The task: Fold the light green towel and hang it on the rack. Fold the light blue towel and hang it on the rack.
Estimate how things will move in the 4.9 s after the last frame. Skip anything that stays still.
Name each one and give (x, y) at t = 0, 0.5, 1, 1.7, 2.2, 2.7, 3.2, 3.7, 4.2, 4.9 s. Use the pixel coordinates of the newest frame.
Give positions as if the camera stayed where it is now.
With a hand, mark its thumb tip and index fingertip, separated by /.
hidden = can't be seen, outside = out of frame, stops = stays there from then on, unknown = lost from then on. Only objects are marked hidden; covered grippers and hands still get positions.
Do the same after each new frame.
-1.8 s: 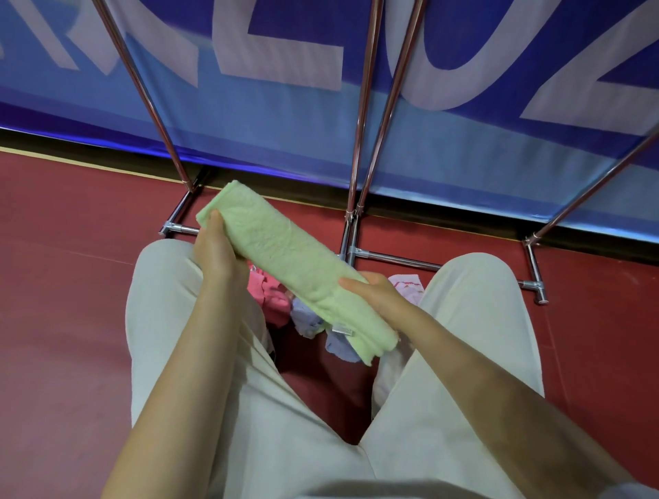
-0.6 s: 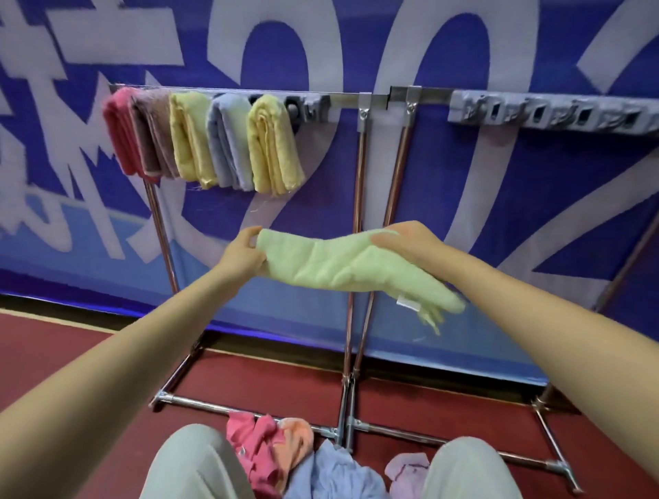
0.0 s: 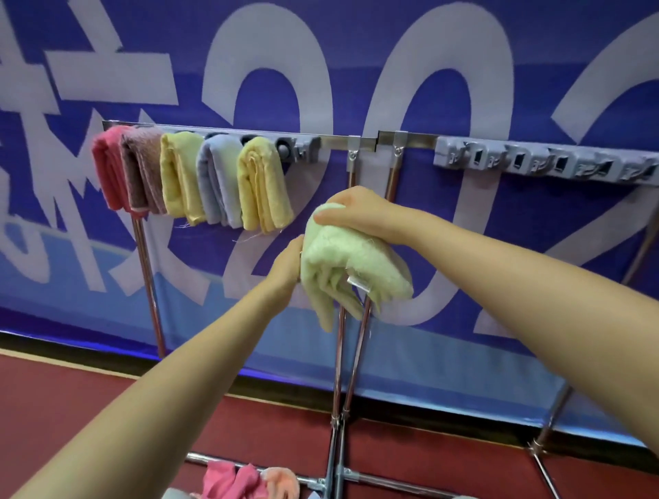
light green towel: (345, 257) (350, 203) (338, 174) (335, 212) (325, 206) (316, 215) (307, 203) (307, 203) hidden hidden
left hand: (306, 247)/(320, 252) (313, 185)/(311, 207) (290, 151)/(300, 156) (286, 143)/(288, 140) (281, 148)/(300, 160) (288, 155)/(304, 164) (265, 205)/(282, 209) (294, 425)/(300, 444) outside outside
right hand: (316, 216)/(325, 231) (329, 141)/(330, 153) (301, 109)/(310, 122) (306, 160)/(312, 176) (310, 147)/(311, 159) (304, 148)/(301, 143) (322, 217)/(310, 219) (333, 456)/(329, 467) outside outside

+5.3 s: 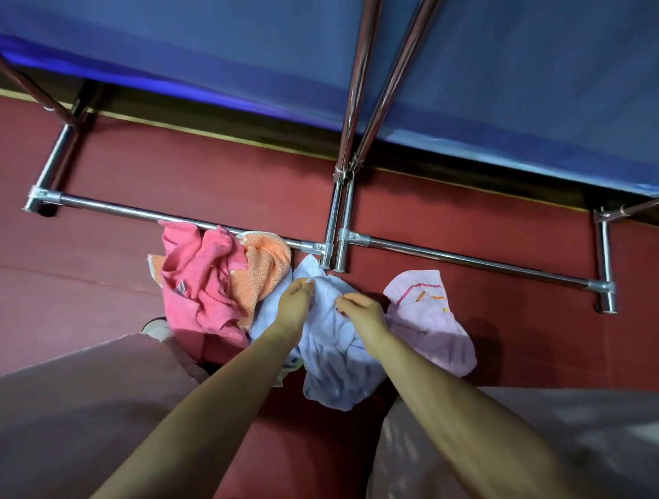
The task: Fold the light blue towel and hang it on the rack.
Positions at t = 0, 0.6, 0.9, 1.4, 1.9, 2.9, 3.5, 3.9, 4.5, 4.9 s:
light blue towel: (338, 345) (367, 421) outside outside outside outside outside outside outside outside
left hand: (311, 283)/(320, 289) (334, 308)/(358, 337) (350, 468)/outside outside outside outside (156, 439)/(159, 442) outside outside/(354, 489) outside
right hand: (341, 302)/(336, 305) (405, 325)/(401, 314) (456, 487)/outside outside outside outside (439, 493)/(411, 479) outside outside outside

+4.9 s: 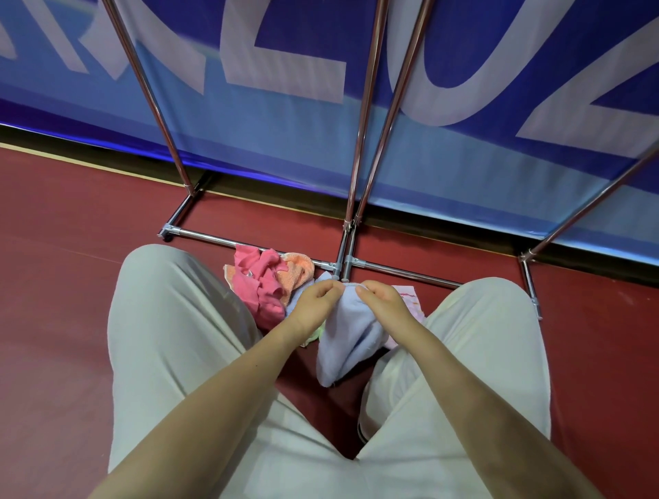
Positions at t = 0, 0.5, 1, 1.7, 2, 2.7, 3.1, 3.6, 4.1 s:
light blue towel: (348, 332) (329, 308) (319, 313) (351, 328) (341, 316) (323, 301) (328, 312) (349, 334) (339, 312)
left hand: (340, 287)/(345, 301) (281, 241)/(292, 247) (239, 255)/(248, 257) (355, 290)/(362, 289) (334, 272)/(339, 277) (252, 248)/(258, 261) (277, 258)/(288, 257) (345, 298)/(359, 295) (335, 274)/(339, 278)
right hand: (355, 288)/(354, 301) (348, 300)/(367, 313) (344, 304)/(346, 310) (369, 280)/(362, 282) (354, 288)/(353, 291) (365, 282)/(362, 292) (373, 276)/(375, 293) (357, 288)/(352, 295) (367, 296)/(365, 305)

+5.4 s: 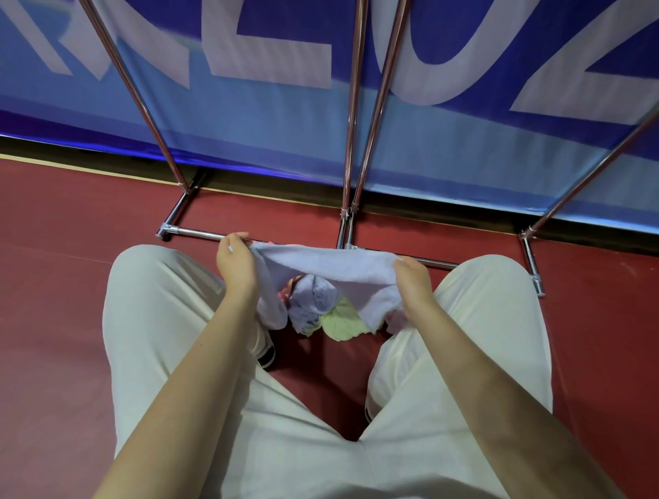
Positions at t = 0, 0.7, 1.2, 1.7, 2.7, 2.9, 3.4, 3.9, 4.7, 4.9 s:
light blue towel: (327, 270) (334, 320) (340, 283) (345, 285) (328, 287) (323, 283) (340, 287) (340, 297) (312, 291) (289, 289)
left hand: (234, 239)/(250, 235) (304, 232)/(307, 252) (315, 255)/(313, 260) (315, 243)/(312, 256) (312, 237)/(321, 240) (314, 239)/(321, 249) (323, 238)/(337, 235) (333, 247)/(344, 249) (280, 218)/(294, 222) (247, 211)/(262, 215)
right hand: (397, 261)/(390, 256) (327, 273)/(325, 285) (365, 246)/(360, 247) (387, 252)/(376, 246) (330, 245)/(324, 234) (330, 243)/(325, 242) (345, 237)/(342, 242) (347, 242)/(347, 250) (323, 269)/(333, 281) (321, 290)/(335, 304)

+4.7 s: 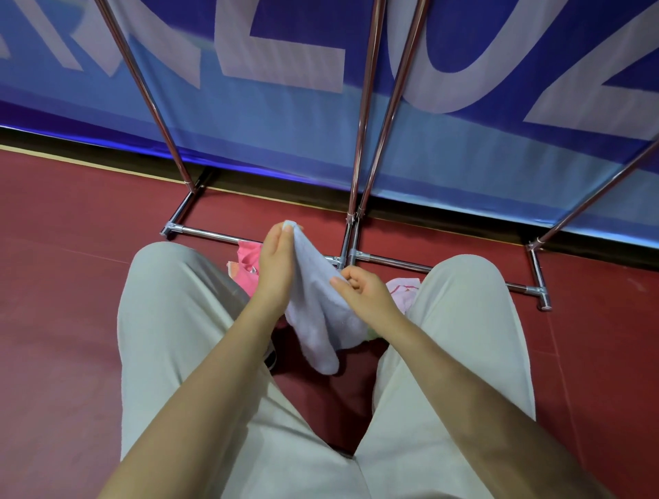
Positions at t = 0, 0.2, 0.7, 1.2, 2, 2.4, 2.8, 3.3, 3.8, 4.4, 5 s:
light blue towel: (319, 300) (297, 298) (284, 289) (285, 282) (316, 291) (348, 268) (348, 282) (346, 276) (345, 274) (344, 290) (346, 291)
left hand: (290, 226)/(304, 230) (257, 218)/(272, 222) (226, 209)/(231, 211) (229, 214)/(238, 215) (232, 219)/(247, 225) (252, 239)/(263, 235) (245, 233)/(256, 234) (239, 230)/(248, 240) (256, 236)/(263, 240) (323, 242)/(335, 248) (333, 243)/(348, 243)
right hand: (331, 279)/(341, 291) (328, 299)/(342, 314) (339, 323)/(358, 336) (362, 313)/(361, 315) (405, 273)/(404, 275) (445, 239)/(441, 238) (443, 232)/(440, 235) (439, 239)/(442, 247) (430, 237)/(429, 241) (353, 240)/(353, 243) (349, 246)/(343, 238)

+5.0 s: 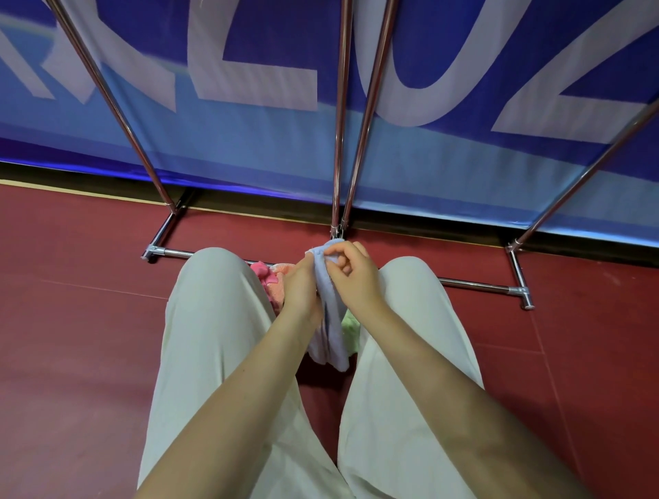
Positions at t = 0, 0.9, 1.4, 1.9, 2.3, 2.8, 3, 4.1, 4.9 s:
light blue towel: (329, 307) (330, 308) (327, 318) (309, 304) (315, 322) (316, 297) (323, 287) (328, 315) (327, 312)
left hand: (313, 260)/(329, 259) (322, 257)/(332, 257) (316, 257)/(327, 266) (280, 257)/(289, 268) (316, 272)/(328, 274) (272, 255)/(286, 264) (269, 252)/(283, 259) (301, 265)/(315, 265) (306, 262)/(320, 266)
right hand: (329, 261)/(322, 255) (335, 254)/(333, 256) (330, 265)/(333, 265) (331, 294)/(336, 287) (345, 299)/(355, 304) (348, 272)/(355, 276) (360, 257)/(362, 262) (338, 265)/(346, 278) (331, 268)/(317, 266)

